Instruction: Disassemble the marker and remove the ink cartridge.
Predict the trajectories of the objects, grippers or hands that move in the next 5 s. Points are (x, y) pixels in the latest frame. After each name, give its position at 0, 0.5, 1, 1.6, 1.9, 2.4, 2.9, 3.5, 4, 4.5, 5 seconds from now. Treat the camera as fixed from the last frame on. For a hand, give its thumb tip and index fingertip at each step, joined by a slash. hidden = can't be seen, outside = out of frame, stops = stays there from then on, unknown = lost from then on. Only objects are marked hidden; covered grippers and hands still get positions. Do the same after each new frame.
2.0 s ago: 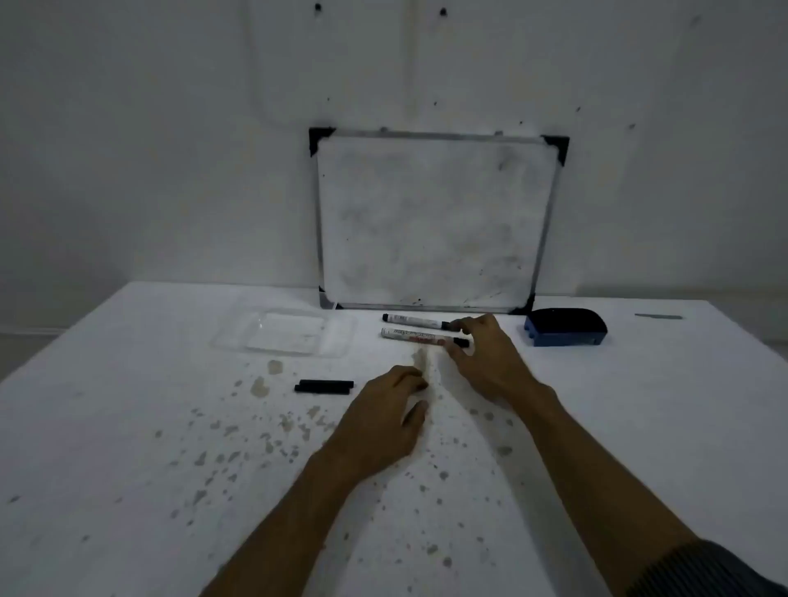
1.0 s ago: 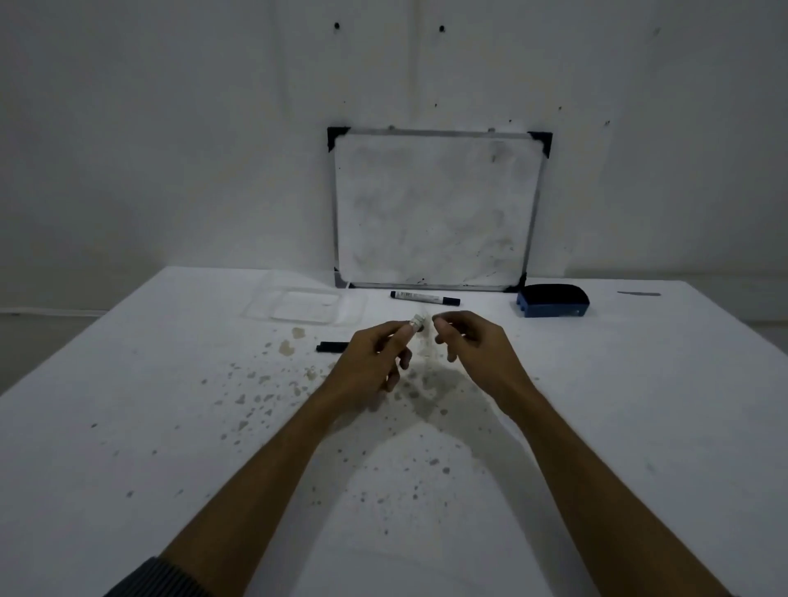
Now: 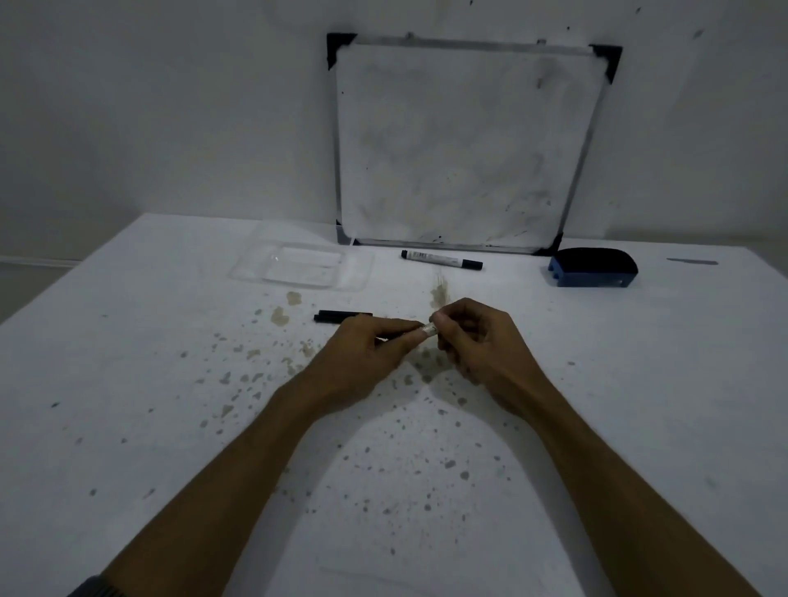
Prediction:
white marker with worn reddish label: (406, 337) (409, 339) (376, 326) (382, 345) (400, 328) (402, 338) (440, 301) (424, 316) (462, 304) (467, 319) (471, 332)
small black and white marker end plug: hidden hidden (489, 300) (432, 337) (434, 340) (436, 347) (438, 353) stops
dark grey ink cartridge: hidden hidden hidden hidden hidden hidden hidden (374, 349) (395, 334) (388, 331) (336, 284)
left hand: (426, 326)/(433, 316) (424, 330)/(429, 322) (392, 315)/(402, 324) (392, 303)/(407, 314) (386, 298)/(394, 308) (374, 296)/(382, 293) (395, 306)/(418, 314) (383, 310)/(425, 309) (404, 331)/(429, 321) (394, 331)/(405, 324) (334, 283)/(342, 276)
right hand: (438, 313)/(435, 323) (439, 317)/(437, 330) (496, 300)/(491, 296) (438, 322)/(440, 303) (403, 326)/(430, 311) (402, 342)/(407, 328) (437, 301)/(428, 301) (406, 321)/(409, 314) (466, 288)/(450, 301) (471, 320)/(472, 310) (408, 304)/(411, 293)

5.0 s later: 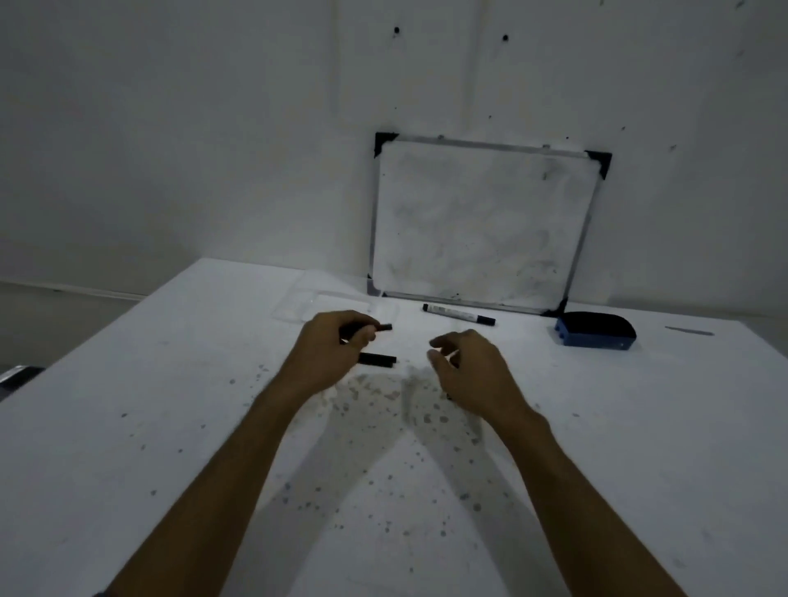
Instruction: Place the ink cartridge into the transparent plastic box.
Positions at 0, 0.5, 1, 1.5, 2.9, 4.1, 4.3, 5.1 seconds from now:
white marker with worn reddish label: (484, 380) (487, 392) (487, 392) (465, 376) (346, 352) (423, 367) (423, 369) (415, 362)
dark grey ink cartridge: (369, 329) (351, 285) (341, 322) stops
black ink cartridge: (376, 357) (376, 357) (376, 357) (376, 357) (376, 357) (478, 347) (474, 351) hidden
left hand: (370, 327)/(376, 322) (348, 288)/(350, 284) (356, 289)/(358, 284) (412, 384)/(417, 367) (340, 347)/(347, 353) (426, 367)/(432, 351) (427, 370)/(432, 354) (418, 357)/(430, 352)
right hand: (431, 350)/(433, 341) (401, 322)/(399, 320) (402, 322)/(396, 324) (471, 374)/(469, 356) (392, 357)/(390, 349) (498, 346)/(489, 339) (491, 348)/(487, 339) (466, 376)/(458, 347)

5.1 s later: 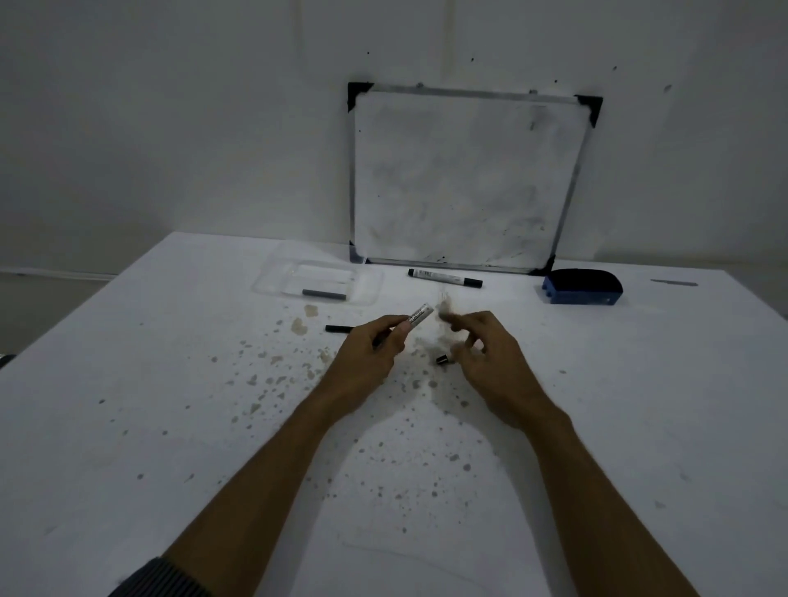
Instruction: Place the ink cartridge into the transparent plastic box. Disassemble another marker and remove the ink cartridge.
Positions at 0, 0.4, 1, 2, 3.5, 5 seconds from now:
white marker with worn reddish label: (401, 329) (402, 331) (414, 342) (410, 343) (554, 315) (551, 319)
small black and white marker end plug: (446, 359) (446, 330) (451, 323) (440, 330) hidden hidden
left hand: (404, 324)/(416, 318) (408, 325)/(414, 319) (422, 341)/(427, 327) (408, 336)/(421, 339) (484, 338)/(474, 318) (439, 341)/(439, 328)
right hand: (453, 340)/(445, 311) (459, 328)/(451, 318) (459, 319)/(450, 309) (445, 330)/(437, 318) (554, 320)/(559, 331) (448, 283)/(452, 280)

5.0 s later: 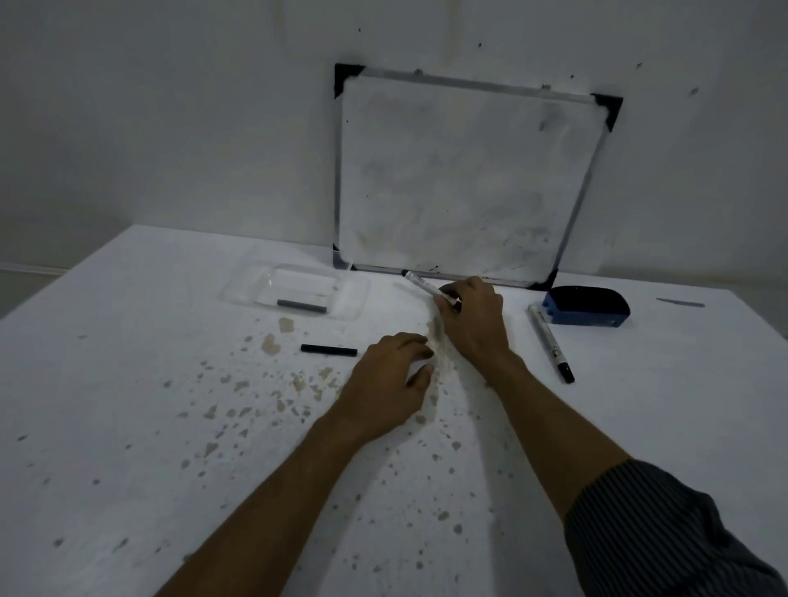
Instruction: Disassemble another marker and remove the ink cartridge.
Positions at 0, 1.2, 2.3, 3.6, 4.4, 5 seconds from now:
white marker with black cap: (432, 289) (483, 362) (489, 356) (501, 353) (503, 342) (415, 366)
small black marker end cap: (405, 273) hidden hidden (402, 351) (424, 388) (424, 388)
left hand: (429, 367)/(429, 350) (442, 365)/(442, 376) (441, 361)/(436, 378) (417, 347)/(411, 368) (376, 335)/(426, 342) (383, 342)/(436, 341)
right hand: (441, 297)/(445, 294) (482, 343)/(459, 362) (466, 338)/(449, 364) (483, 332)/(463, 352) (479, 328)/(464, 348) (383, 381)/(390, 378)

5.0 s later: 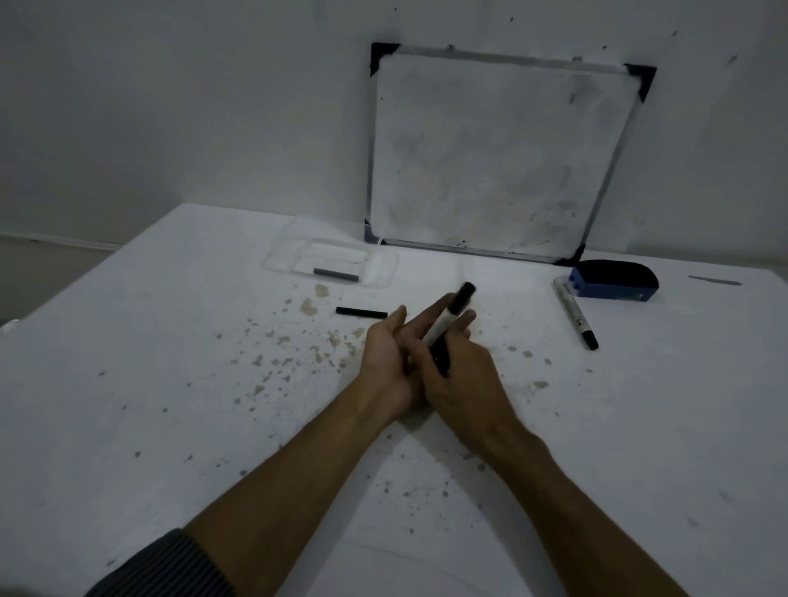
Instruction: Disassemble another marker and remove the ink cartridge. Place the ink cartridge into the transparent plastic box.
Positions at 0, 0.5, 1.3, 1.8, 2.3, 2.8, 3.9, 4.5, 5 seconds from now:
white marker with black cap: (445, 320) (495, 312) (496, 315) hidden hidden hidden (496, 344) (497, 346) (496, 301)
black and grey ink cartridge: hidden (427, 339) (418, 319) (424, 331) (410, 310) (329, 240) (334, 259) stops
black ink cartridge: (362, 313) (362, 313) (362, 313) (362, 313) (362, 313) (362, 313) (361, 312) (535, 311) (571, 298)
left hand: (414, 302)/(464, 301) (445, 303)/(474, 311) (427, 316)/(436, 308) (433, 309)/(431, 312) (379, 267)/(384, 290) (304, 299)/(278, 277) (319, 317)/(304, 308) (497, 351)/(502, 323) (528, 308)/(523, 300)
right hand: (414, 333)/(420, 333) (465, 307)/(468, 314) (496, 318)/(505, 296) (458, 344)/(463, 317) (428, 320)/(428, 313) (336, 242)/(345, 241) (371, 315)/(380, 310) (557, 328)/(553, 325) (586, 320)/(574, 318)

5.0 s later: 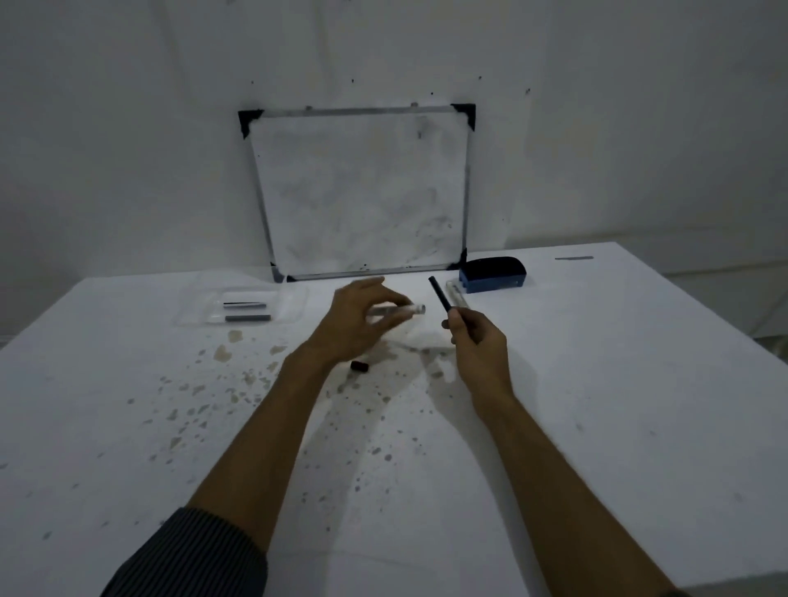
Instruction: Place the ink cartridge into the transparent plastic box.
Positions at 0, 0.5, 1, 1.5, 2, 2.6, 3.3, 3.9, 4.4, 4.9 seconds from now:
white marker with black cap: (387, 311) (310, 355) (319, 356) (324, 353) (310, 352) (318, 358) (326, 359) (326, 360) (343, 349) (439, 330)
small black marker end cap: (359, 367) (359, 367) (359, 367) (359, 367) (359, 367) (363, 315) (355, 324) (348, 328) (324, 305) (421, 295)
black ink cartridge: (441, 297) (360, 297) (365, 310) (362, 309) hidden hidden hidden hidden hidden hidden
left hand: (408, 312)/(407, 306) (325, 316)/(334, 331) (335, 323)/(344, 320) (341, 327)/(350, 328) (317, 316)/(336, 318) (331, 325)/(343, 330) (344, 335)/(353, 345) (333, 336)/(350, 349) (326, 313)/(343, 325) (414, 305)/(421, 323)
right hand: (455, 312)/(448, 312) (376, 300)/(375, 298) (379, 303)/(374, 297) (380, 296)/(384, 284) (352, 318)/(346, 321) (370, 316)/(361, 311) (362, 319)/(359, 313) (354, 329)/(346, 323) (360, 329)/(371, 318) (442, 345)/(452, 342)

